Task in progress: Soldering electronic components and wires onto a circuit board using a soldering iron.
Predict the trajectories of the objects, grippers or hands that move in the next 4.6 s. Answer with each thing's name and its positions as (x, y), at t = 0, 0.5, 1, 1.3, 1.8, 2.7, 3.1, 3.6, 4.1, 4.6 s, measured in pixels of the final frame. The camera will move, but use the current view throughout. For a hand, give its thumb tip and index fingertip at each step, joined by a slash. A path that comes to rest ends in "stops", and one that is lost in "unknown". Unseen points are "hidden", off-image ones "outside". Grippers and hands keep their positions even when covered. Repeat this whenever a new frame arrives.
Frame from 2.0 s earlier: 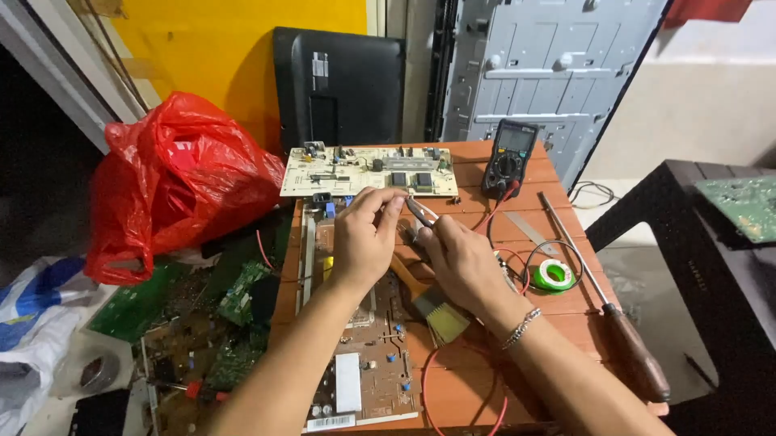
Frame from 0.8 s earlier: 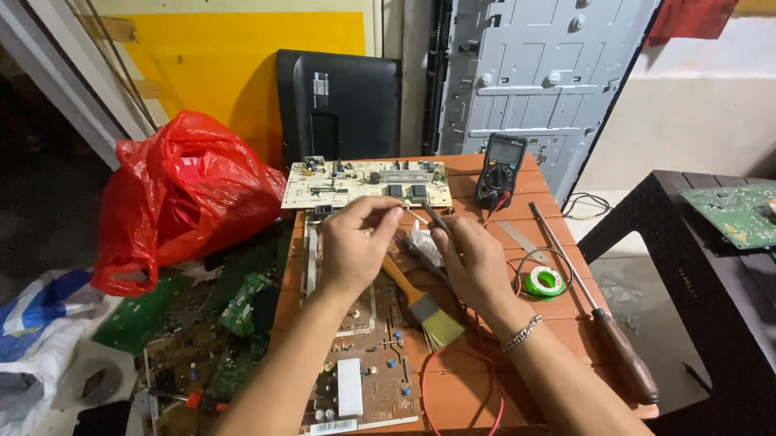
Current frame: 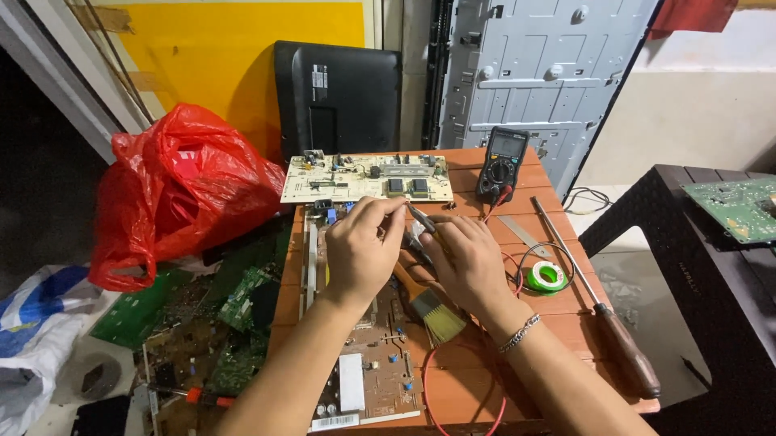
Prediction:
thin red wire: (376, 215) (324, 233) (321, 237) stops
right hand: (420, 235)/(433, 241) (427, 238)/(445, 252) (430, 236)/(440, 247) (432, 236)/(445, 250) (436, 230)/(456, 253) (426, 234)/(439, 243) (426, 236)/(439, 242) (431, 236)/(449, 248) stops

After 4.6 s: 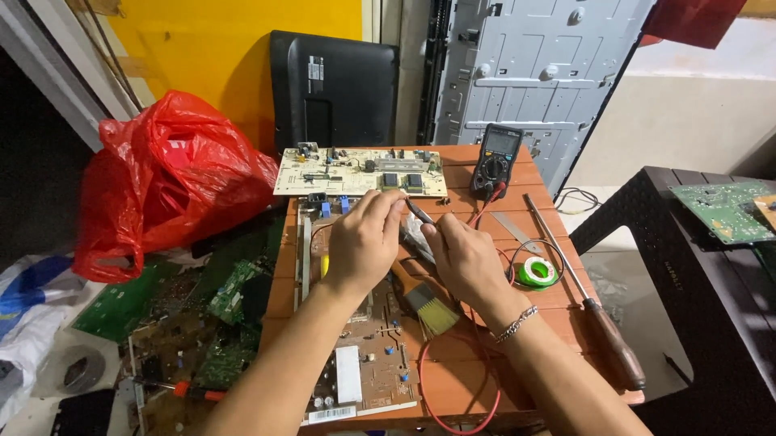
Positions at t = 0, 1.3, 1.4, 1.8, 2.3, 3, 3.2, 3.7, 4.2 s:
yellow-handled cutting pliers: (423, 217) (444, 234) (452, 230) (480, 215) (461, 231) hidden hidden hidden (483, 245)
thin red wire: (315, 231) (329, 230) (338, 215) (358, 208) (352, 210) (358, 203) (347, 198) (326, 216) (306, 234)
left hand: (402, 198)/(405, 197) (416, 232)/(424, 226) (419, 236)/(429, 241) (430, 226)/(428, 223) (420, 225)/(421, 225) (410, 227)/(417, 227) (412, 228)/(414, 232) (402, 224)/(411, 220) (402, 214)/(398, 212)
right hand: (429, 226)/(444, 244) (432, 237)/(436, 222) (496, 191)/(493, 183) (491, 229)/(494, 225) (480, 233)/(465, 200) (426, 231)/(429, 229) (430, 229)/(431, 229) (442, 220)/(445, 212) (524, 287)/(516, 256)

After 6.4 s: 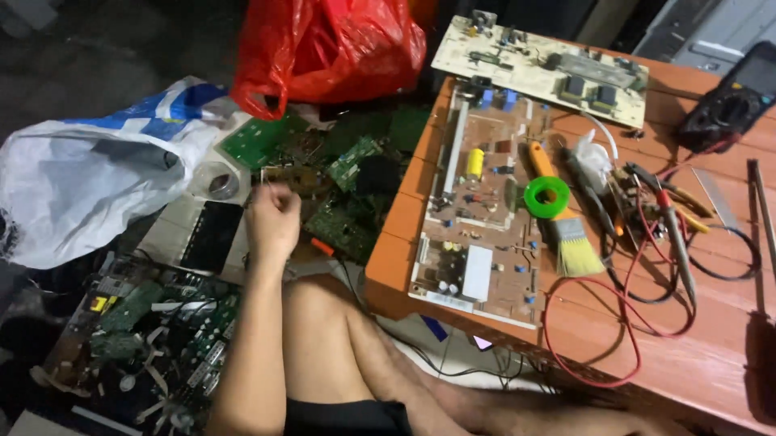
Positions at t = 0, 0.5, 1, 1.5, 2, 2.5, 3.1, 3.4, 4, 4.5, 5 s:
orange and black soldering iron: (306, 239) (308, 231) (294, 231) (290, 215) (513, 318) (676, 318) (666, 312) (657, 317) (641, 321) (634, 316) (647, 314)
left hand: (291, 195)/(285, 198) (317, 234)/(306, 234) (308, 236)/(303, 239) (299, 230)/(296, 233) (493, 378)/(504, 360) (498, 302)/(529, 297) (496, 206)/(494, 211) (496, 215)/(498, 220) (497, 216)/(497, 223) (500, 215)/(498, 220) (503, 213)/(504, 218)

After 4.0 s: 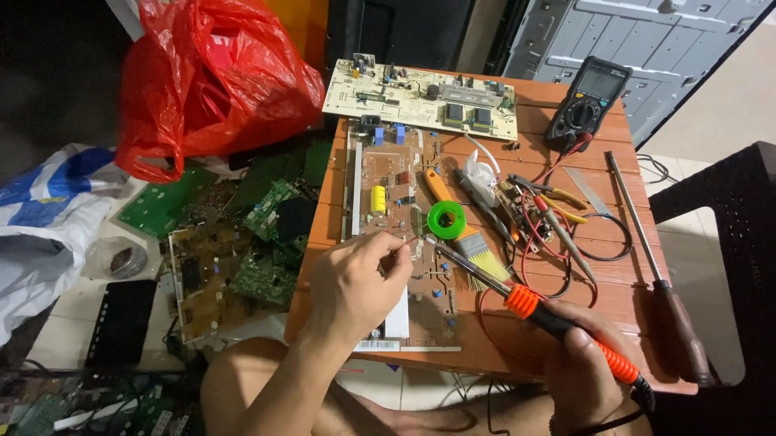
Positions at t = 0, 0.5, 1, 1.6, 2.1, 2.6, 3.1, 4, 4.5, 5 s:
orange and black soldering iron: (538, 312) (533, 309) (544, 304) (538, 298) (535, 294) (534, 295) (534, 293) (545, 295) (539, 298) (533, 298)
right hand: (579, 346)/(556, 306) (573, 342)/(554, 303) (588, 338)/(572, 301) (579, 331)/(559, 294) (571, 321)/(552, 291) (571, 326)/(551, 290) (571, 322)/(549, 288) (580, 321)/(562, 289) (577, 329)/(556, 295) (571, 329)/(550, 292)

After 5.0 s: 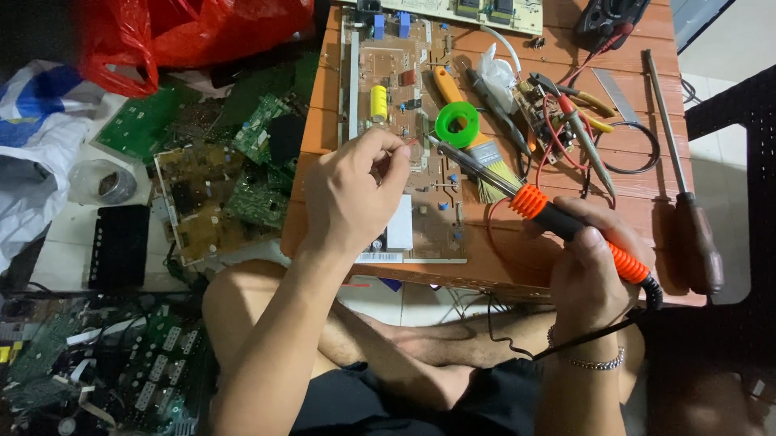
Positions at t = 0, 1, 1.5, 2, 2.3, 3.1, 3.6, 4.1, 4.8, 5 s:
orange and black soldering iron: (546, 213) (542, 212) (542, 213) (543, 215) (540, 214) (537, 215) (539, 218) (537, 218) (565, 208) (567, 217)
right hand: (587, 242)/(567, 205) (580, 237)/(563, 207) (582, 241)/(560, 206) (583, 242)/(564, 209) (579, 244)/(564, 209) (574, 243)/(560, 207) (572, 251)/(561, 211) (571, 252)/(558, 217) (599, 240)/(580, 214) (603, 235)/(580, 205)

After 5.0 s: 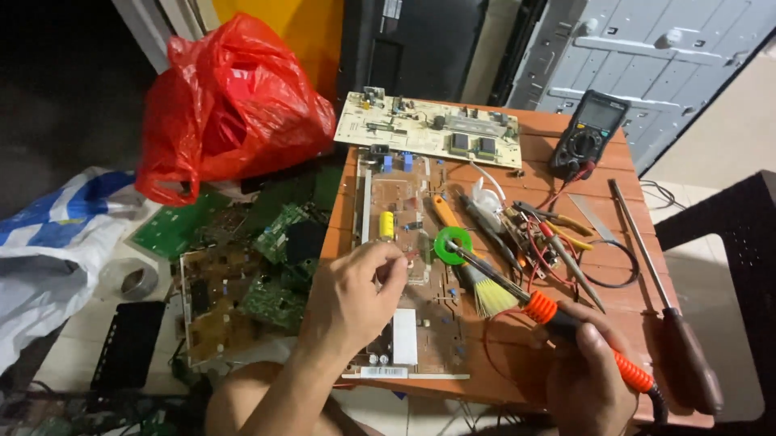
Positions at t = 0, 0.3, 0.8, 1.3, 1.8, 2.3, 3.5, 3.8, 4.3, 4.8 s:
orange and black soldering iron: (555, 319) (550, 321) (543, 322) (539, 321) stops
right hand: (589, 337)/(566, 308) (583, 336)/(560, 312) (577, 335)/(556, 313) (570, 333)/(547, 311) (569, 334)/(546, 312) (572, 334)/(549, 308) (564, 336)/(546, 311) stops

